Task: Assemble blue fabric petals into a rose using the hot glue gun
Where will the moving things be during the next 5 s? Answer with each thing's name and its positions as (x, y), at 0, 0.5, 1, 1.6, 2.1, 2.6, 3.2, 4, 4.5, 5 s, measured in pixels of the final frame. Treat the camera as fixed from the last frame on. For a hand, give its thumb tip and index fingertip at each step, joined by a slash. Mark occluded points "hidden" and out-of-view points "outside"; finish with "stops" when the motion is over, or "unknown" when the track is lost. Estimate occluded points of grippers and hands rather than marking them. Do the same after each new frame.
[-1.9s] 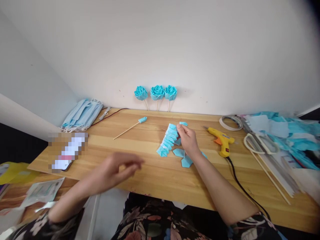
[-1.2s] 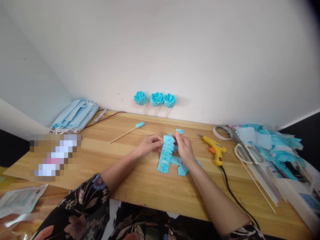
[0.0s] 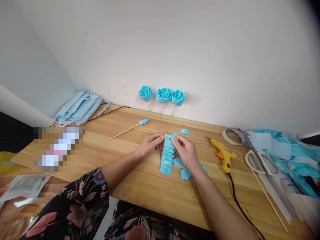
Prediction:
strip of blue fabric petals: (168, 154) (168, 154) (167, 148) (168, 147) (168, 145) (167, 144) (168, 145) (169, 147) (168, 150) (167, 154)
right hand: (171, 139)/(174, 146) (170, 140)/(173, 145) (176, 136)/(172, 142) (174, 137)/(173, 143) (181, 136)/(177, 130) (179, 134)/(173, 135) (173, 139)/(174, 143) (178, 135)/(176, 142) (175, 137)/(174, 141) (175, 136)/(175, 145)

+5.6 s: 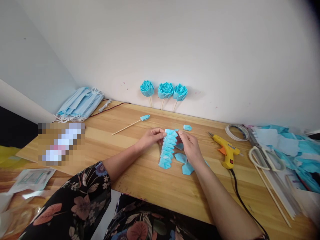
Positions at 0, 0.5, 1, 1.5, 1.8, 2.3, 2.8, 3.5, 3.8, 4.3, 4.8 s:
strip of blue fabric petals: (168, 148) (168, 144) (168, 152) (168, 145) (168, 144) (168, 142) (169, 142) (170, 139) (168, 138) (171, 138) (170, 140)
left hand: (167, 134)/(165, 138) (165, 130)/(165, 137) (171, 139)/(167, 142) (167, 131)/(164, 137) (167, 133)/(165, 138) (165, 130)/(164, 137) (168, 135)/(165, 138) (169, 137)/(166, 138) (167, 134)/(164, 137) (170, 137)/(167, 141) (169, 135)/(164, 140)
right hand: (178, 131)/(178, 141) (175, 132)/(175, 140) (173, 135)/(175, 141) (175, 133)/(175, 140) (174, 133)/(175, 140) (173, 134)/(174, 141) (176, 132)/(177, 142) (175, 133)/(179, 143) (173, 134)/(175, 142) (176, 133)/(177, 141) (171, 136)/(177, 143)

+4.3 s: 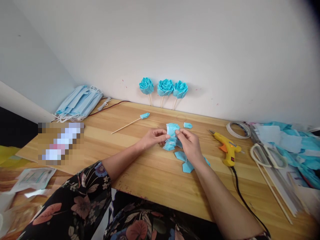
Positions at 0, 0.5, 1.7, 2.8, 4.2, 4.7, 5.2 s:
strip of blue fabric petals: (171, 137) (170, 139) (171, 134) (172, 132) (169, 128) stops
left hand: (170, 136)/(167, 140) (169, 133)/(164, 138) (167, 130)/(165, 138) (170, 135)/(166, 140) (169, 133)/(164, 136) (168, 133)/(163, 136) (167, 131)/(162, 134)
right hand: (176, 131)/(178, 139) (171, 134)/(177, 141) (174, 132)/(178, 141) (173, 134)/(177, 140) (171, 137)/(174, 142) (170, 135)/(175, 142) (240, 148)/(238, 151)

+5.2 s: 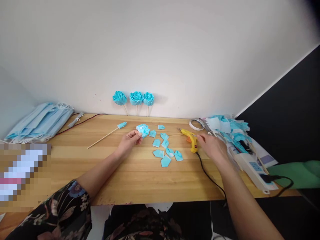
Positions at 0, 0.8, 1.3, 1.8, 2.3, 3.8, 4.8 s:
yellow hot glue gun: (190, 138) (186, 134) (182, 131) (168, 135) (168, 137) (165, 140) (164, 140)

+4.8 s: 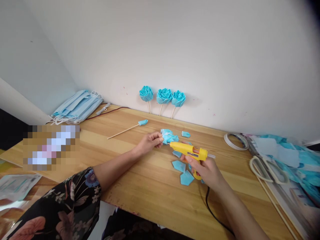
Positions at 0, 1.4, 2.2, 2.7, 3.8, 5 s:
strip of blue fabric petals: (167, 136) (166, 136) (166, 136) (166, 136) (163, 130) (163, 131)
yellow hot glue gun: (190, 153) (193, 153) (192, 153) (194, 151) (203, 144) (215, 151)
right hand: (185, 156)/(181, 160) (189, 153)/(183, 159) (187, 153)/(187, 165) (187, 153)/(189, 162) (197, 146)/(198, 135) (188, 132)/(188, 134)

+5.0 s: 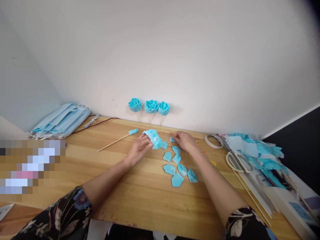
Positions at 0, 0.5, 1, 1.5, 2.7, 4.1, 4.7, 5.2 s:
strip of blue fabric petals: (153, 138) (153, 138) (156, 140) (156, 140) (155, 140) (160, 142) (157, 143) (157, 143)
single blue fabric petal: (173, 139) (162, 153) (158, 154) (158, 152) (158, 149) (160, 150) (158, 151) (157, 151)
left hand: (155, 144)/(150, 150) (154, 143)/(151, 149) (155, 145)/(153, 151) (156, 146)/(154, 151) (155, 146)/(152, 148) (156, 146)/(156, 151) (158, 150)/(152, 150) (158, 149)/(153, 151)
right hand: (175, 137)/(176, 139) (163, 151)/(166, 148) (162, 151)/(163, 132) (162, 150)/(163, 133) (168, 141)/(162, 144) (161, 149)/(163, 152) (160, 150)/(162, 153) (160, 150)/(162, 154)

